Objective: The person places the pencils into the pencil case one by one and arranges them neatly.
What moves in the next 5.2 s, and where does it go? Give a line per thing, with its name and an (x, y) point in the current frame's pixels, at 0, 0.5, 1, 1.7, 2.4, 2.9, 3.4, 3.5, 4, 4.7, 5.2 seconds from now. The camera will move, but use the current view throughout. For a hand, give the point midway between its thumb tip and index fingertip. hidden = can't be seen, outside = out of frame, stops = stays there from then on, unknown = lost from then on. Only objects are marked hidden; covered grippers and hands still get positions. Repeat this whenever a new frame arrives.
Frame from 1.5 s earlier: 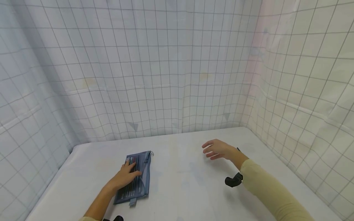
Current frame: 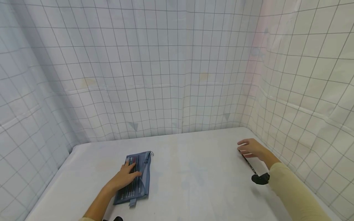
thin black pencil with a white tip: (248, 163) (248, 163) (248, 163) (248, 162) (247, 158) (240, 158) (232, 158) (230, 158) (222, 159) (209, 160) (198, 161)
right hand: (233, 146) (236, 148) (235, 153) (236, 154) (233, 148) (228, 146) (220, 146) (218, 147) (211, 147) (198, 148) (188, 149)

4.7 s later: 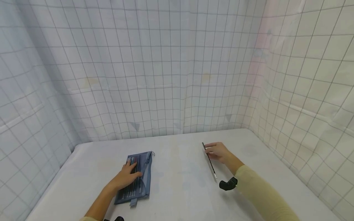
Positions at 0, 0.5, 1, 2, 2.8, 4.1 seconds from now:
thin black pencil with a white tip: (210, 161) (199, 162) (193, 163) (174, 169) (165, 170) (151, 175)
right hand: (199, 149) (189, 150) (182, 150) (165, 156) (156, 158) (144, 161)

